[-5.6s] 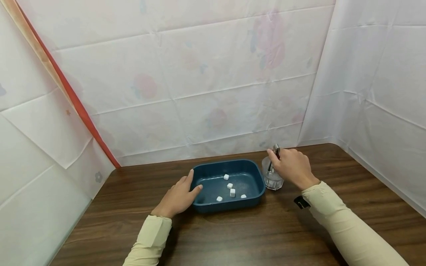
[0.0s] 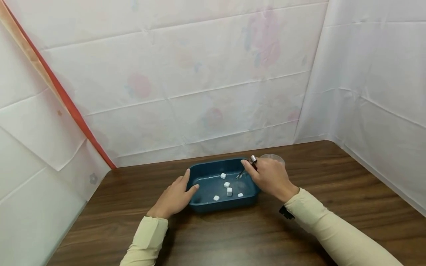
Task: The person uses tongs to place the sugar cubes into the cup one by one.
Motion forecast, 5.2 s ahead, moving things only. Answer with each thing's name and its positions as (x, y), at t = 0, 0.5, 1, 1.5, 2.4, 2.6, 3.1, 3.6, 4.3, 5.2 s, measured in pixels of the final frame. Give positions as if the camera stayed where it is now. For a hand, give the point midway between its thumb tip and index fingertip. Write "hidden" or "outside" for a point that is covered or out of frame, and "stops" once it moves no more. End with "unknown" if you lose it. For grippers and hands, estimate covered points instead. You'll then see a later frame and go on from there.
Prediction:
metal tongs: (247, 168) (244, 170) (240, 174) (240, 175) (238, 178) stops
right hand: (246, 171) (245, 173) (242, 176) (242, 177) (240, 178) stops

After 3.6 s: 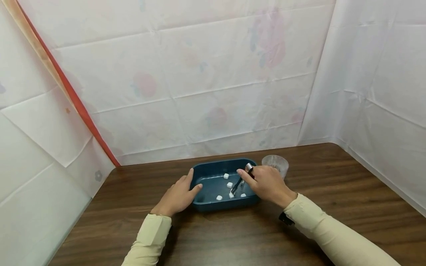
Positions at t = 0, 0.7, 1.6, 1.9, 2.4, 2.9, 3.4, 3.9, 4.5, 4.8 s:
white sugar cube: (233, 191) (232, 191) (233, 191) (232, 190) (232, 190) (235, 188) (237, 187) (239, 185) stops

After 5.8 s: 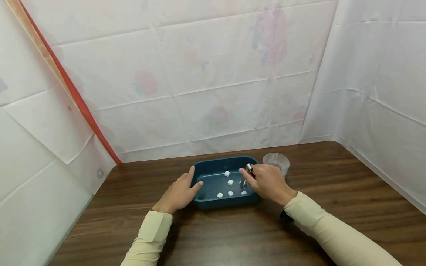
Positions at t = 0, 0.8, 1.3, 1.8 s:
metal tongs: (246, 176) (249, 170) (253, 165) hidden
white sugar cube: (244, 183) (247, 175) (252, 171) hidden
right hand: (242, 178) (247, 172) (253, 168) unknown

